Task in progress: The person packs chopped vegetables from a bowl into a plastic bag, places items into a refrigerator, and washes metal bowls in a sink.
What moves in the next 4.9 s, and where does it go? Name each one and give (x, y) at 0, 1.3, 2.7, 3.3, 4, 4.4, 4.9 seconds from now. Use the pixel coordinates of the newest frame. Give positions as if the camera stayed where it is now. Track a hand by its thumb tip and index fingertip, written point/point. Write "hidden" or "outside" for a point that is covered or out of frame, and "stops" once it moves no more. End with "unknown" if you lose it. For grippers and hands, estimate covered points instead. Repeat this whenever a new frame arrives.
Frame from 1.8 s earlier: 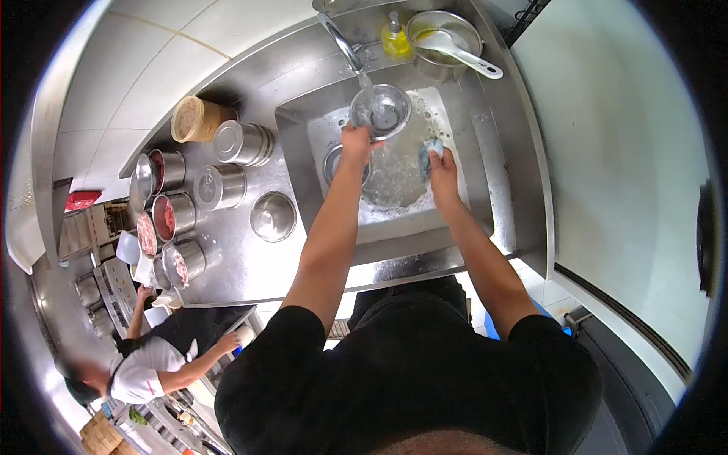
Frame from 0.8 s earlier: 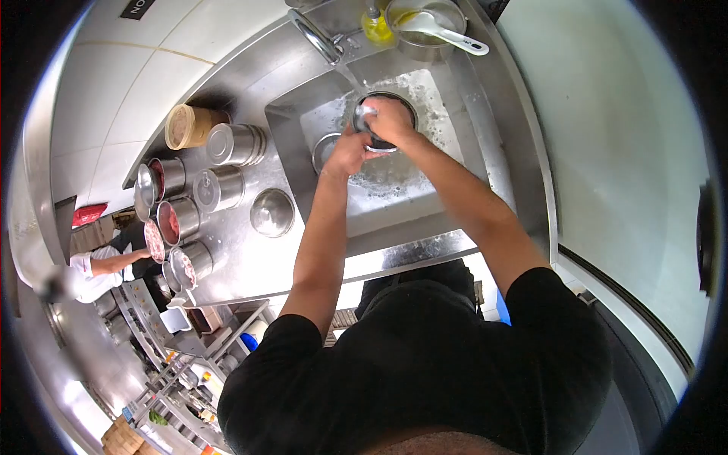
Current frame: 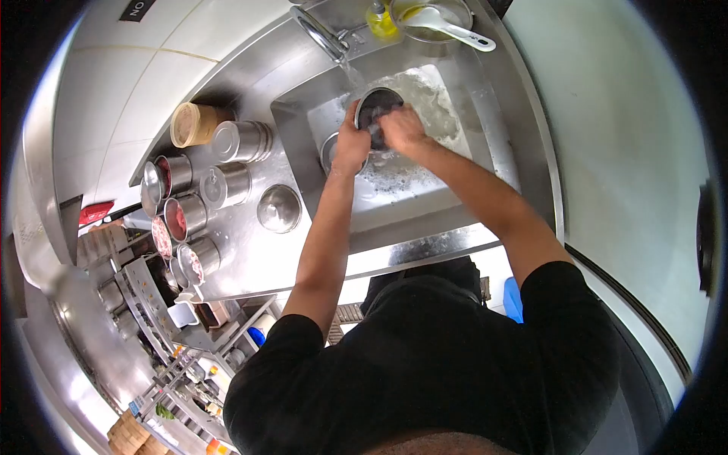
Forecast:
steel bowl: (380, 117) (395, 88) (275, 216) stops
steel bowl: (342, 155) (342, 155) (342, 155) (365, 156) (372, 127) (377, 133) (376, 142)
blue-grey dishcloth: (386, 118) (462, 155) (444, 151) (437, 164) (380, 142) (369, 160) (366, 93)
left hand: (364, 133)/(359, 104) (368, 92)/(367, 79) (302, 217)/(284, 196) (351, 154)/(344, 146) (351, 123)/(350, 124) (356, 138)/(356, 141) (384, 152)/(392, 157)
right hand: (385, 130)/(380, 122) (460, 159)/(466, 154) (439, 155)/(447, 146) (434, 168)/(443, 162) (378, 142)/(379, 135) (373, 165)/(372, 152) (369, 101)/(367, 96)

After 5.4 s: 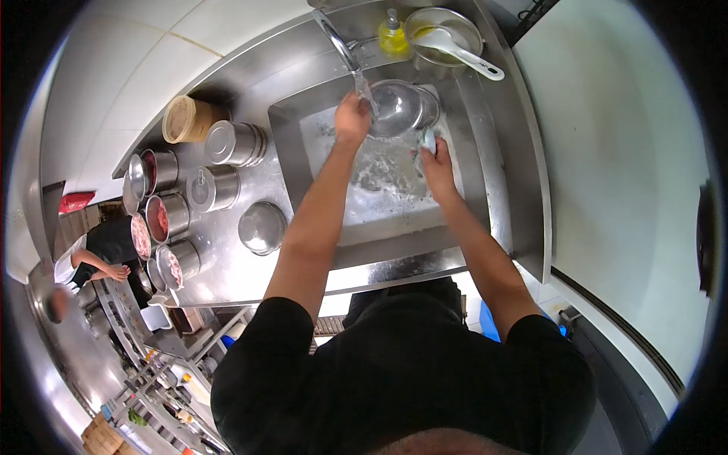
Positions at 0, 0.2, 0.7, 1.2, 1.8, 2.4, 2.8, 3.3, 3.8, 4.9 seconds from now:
steel bowl: (391, 108) (396, 103) (400, 112) (342, 140) (208, 241) (233, 259) stops
steel bowl: (423, 108) (423, 108) (423, 108) (423, 108) (423, 108) (423, 108) (418, 122) (384, 134) (390, 144) (370, 130)
blue-grey dishcloth: (427, 146) (424, 169) (445, 177) (439, 184) (435, 175) (442, 179) (446, 187) (398, 124) (368, 127) (407, 152)
left hand: (366, 100)/(362, 89) (367, 100)/(371, 86) (378, 99)/(376, 88) (317, 170)/(317, 133) (217, 257)/(201, 236) (299, 203)/(281, 188) (408, 135)/(397, 138) (371, 135)/(358, 115) (360, 135)/(355, 140) (360, 137)/(356, 130)
right hand: (420, 149)/(423, 138) (421, 169)/(422, 161) (443, 176)/(444, 172) (436, 184)/(438, 177) (431, 175)/(434, 166) (442, 174)/(443, 173) (454, 178)/(448, 181) (402, 132)/(408, 120) (371, 151)/(372, 139) (406, 148)/(409, 140)

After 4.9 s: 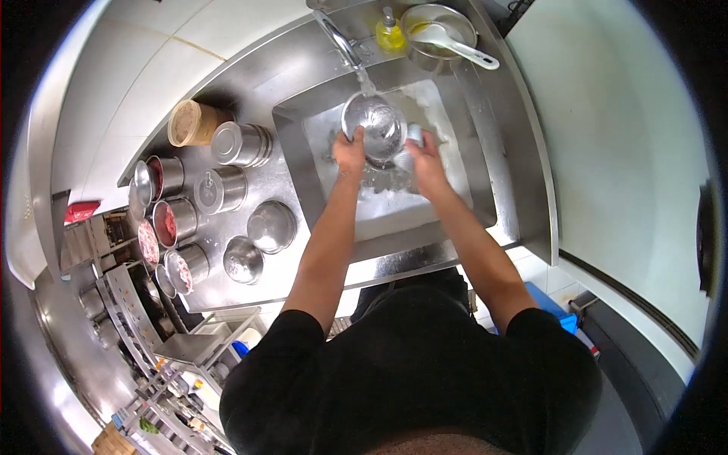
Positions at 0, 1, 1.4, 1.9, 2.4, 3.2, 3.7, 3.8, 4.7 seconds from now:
steel bowl: (373, 125) (380, 109) (253, 211) (247, 264) stops
steel bowl: hidden (353, 183) (353, 183) (353, 183) (383, 190) (388, 134) (394, 131) (394, 141) (367, 132)
blue-grey dishcloth: (411, 144) (451, 164) (455, 173) (442, 167) (452, 183) (392, 136) (370, 155) (395, 149) (381, 160)
left hand: (364, 133)/(359, 127) (355, 111)/(351, 98) (249, 235)/(227, 214) (269, 266)/(239, 255) (376, 199)/(372, 203) (367, 127)/(366, 135) (361, 129)/(367, 140) (370, 137)/(369, 144) (359, 147)/(366, 152)
right hand: (410, 139)/(412, 132) (439, 164)/(442, 158) (441, 172)/(443, 164) (430, 161)/(433, 155) (451, 167)/(450, 164) (408, 146)/(403, 135) (385, 153)/(381, 149) (402, 150)/(398, 147) (389, 166)/(387, 157)

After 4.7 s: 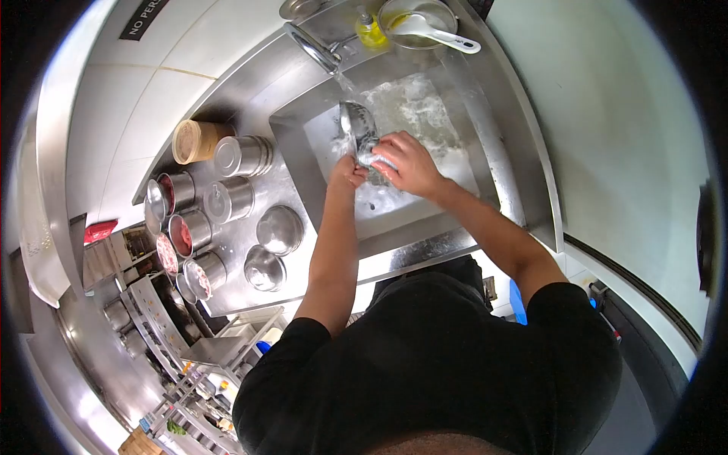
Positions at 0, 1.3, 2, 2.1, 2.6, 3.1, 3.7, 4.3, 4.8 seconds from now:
steel bowl: (280, 230) (280, 230) (280, 230) (280, 230) (280, 230) (280, 230) (276, 234) (317, 201) (390, 82)
steel bowl: (357, 132) (349, 104) (349, 99) (361, 103) (330, 134) (222, 273) (258, 274) stops
blue-grey dishcloth: (377, 157) (409, 18) stops
left hand: (356, 145)/(363, 150) (360, 120)/(359, 115) (341, 111)/(348, 106) (356, 120)/(367, 115) (325, 163)/(311, 134) (235, 288)/(213, 276) (256, 272)/(236, 281) (308, 226)/(280, 217) (336, 190)/(316, 172)
right hand: (378, 165)/(375, 156) (370, 91)/(376, 73) (360, 81)/(361, 73) (370, 87)/(374, 80) (372, 105)/(369, 100) (345, 57)/(352, 44) (262, 238)/(257, 212) (304, 180)/(316, 177) (407, 66)/(393, 66)

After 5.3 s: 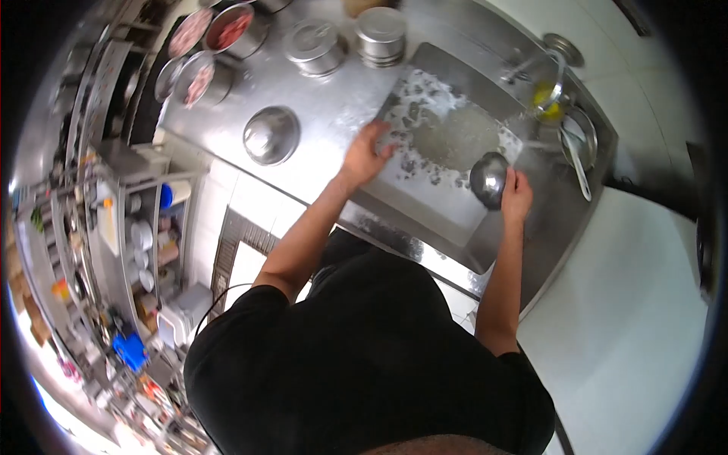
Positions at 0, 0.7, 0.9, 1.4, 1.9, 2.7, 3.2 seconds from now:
steel bowl: (491, 181) (402, 174) hidden hidden hidden hidden hidden
steel bowl: hidden (381, 166) (403, 166) (405, 185) (292, 229) (274, 309) (293, 318)
left hand: (390, 146)/(382, 125) (394, 180)/(359, 141) (401, 179)/(384, 148) (383, 190)/(393, 192) (285, 252)/(293, 236) (280, 326)/(282, 309) (295, 332)/(296, 321)
right hand: (511, 168)/(510, 174) (419, 161)/(409, 163) (425, 161)/(423, 166) (463, 178)/(466, 169) (515, 80)/(516, 77) (439, 192)/(444, 185) (473, 156)/(473, 153)

